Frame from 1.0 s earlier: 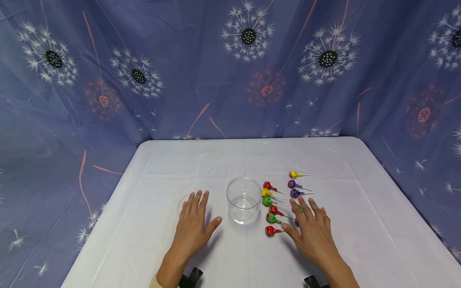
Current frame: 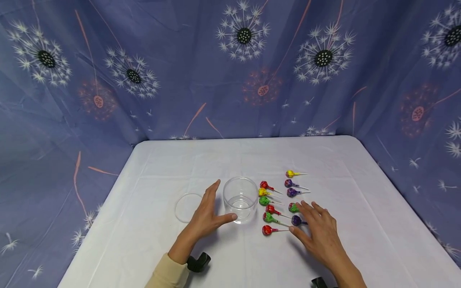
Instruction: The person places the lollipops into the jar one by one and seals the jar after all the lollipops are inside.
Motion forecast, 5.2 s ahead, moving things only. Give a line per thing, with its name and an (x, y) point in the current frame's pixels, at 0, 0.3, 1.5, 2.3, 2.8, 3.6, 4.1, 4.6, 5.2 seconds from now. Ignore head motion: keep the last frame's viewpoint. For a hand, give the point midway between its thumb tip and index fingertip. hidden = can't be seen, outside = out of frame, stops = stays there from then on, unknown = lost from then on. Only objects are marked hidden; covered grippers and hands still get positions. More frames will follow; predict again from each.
purple lollipop: (297, 221) (297, 221) (297, 221) (297, 221) (297, 221) (297, 222) (296, 214) (283, 201) (262, 187)
left hand: (232, 199) (237, 197) (241, 195) unknown
right hand: (298, 218) (302, 220) (312, 224) (317, 227) (317, 229) (317, 228) (315, 219) (303, 203) (282, 188)

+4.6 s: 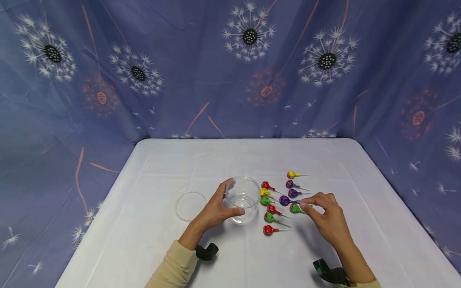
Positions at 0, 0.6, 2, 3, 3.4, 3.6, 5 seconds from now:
purple lollipop: (285, 201) (266, 187) (243, 196) (242, 203) stops
right hand: (305, 204) (284, 188) (249, 189) (246, 193) (254, 189) (262, 188) (315, 208)

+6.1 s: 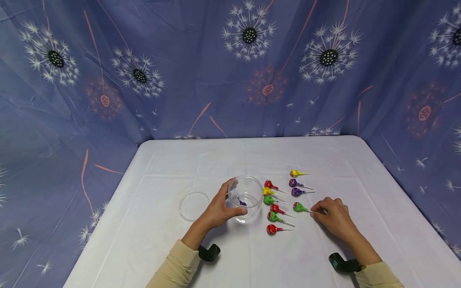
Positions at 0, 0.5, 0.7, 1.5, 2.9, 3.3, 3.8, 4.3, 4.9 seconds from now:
green lollipop: (299, 207) (297, 206) (296, 205) (292, 199) (248, 191) (246, 194) (246, 197) (248, 201) (248, 201)
right hand: (317, 214) (316, 209) (313, 205) (300, 193) (251, 182) (249, 186) (247, 187) (266, 177) (291, 175)

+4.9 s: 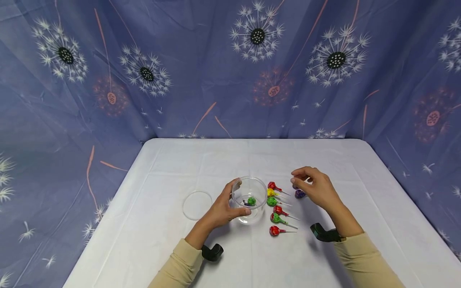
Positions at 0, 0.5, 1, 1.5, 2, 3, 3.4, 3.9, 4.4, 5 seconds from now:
purple lollipop: (300, 194) (300, 194) (300, 194) (300, 194) (301, 194) (298, 194) (296, 187) (284, 181) (263, 183) (248, 193)
right hand: (296, 177) (312, 184) (316, 191) (316, 195) (317, 196) (310, 187) (303, 181) (290, 172) (269, 174) (250, 185)

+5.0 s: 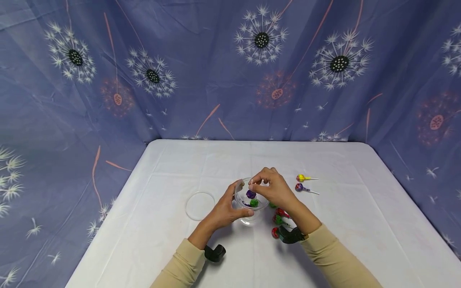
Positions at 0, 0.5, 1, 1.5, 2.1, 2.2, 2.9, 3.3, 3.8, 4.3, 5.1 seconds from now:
purple lollipop: (251, 194) (249, 199) (250, 202) stops
right hand: (253, 186) (252, 192) (251, 193) (259, 185) (287, 172) (289, 171) (305, 173) (313, 178) (317, 187) (317, 190) (317, 192)

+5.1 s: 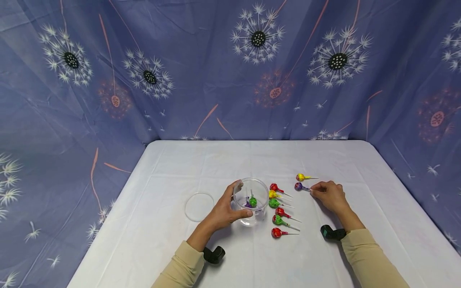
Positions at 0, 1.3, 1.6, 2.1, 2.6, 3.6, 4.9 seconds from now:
purple lollipop: (299, 186) (297, 185) (290, 181) (276, 180) (261, 188) (254, 199) (252, 205)
right hand: (317, 192) (305, 178) (298, 173) (282, 171) (265, 180) (256, 192) (264, 184)

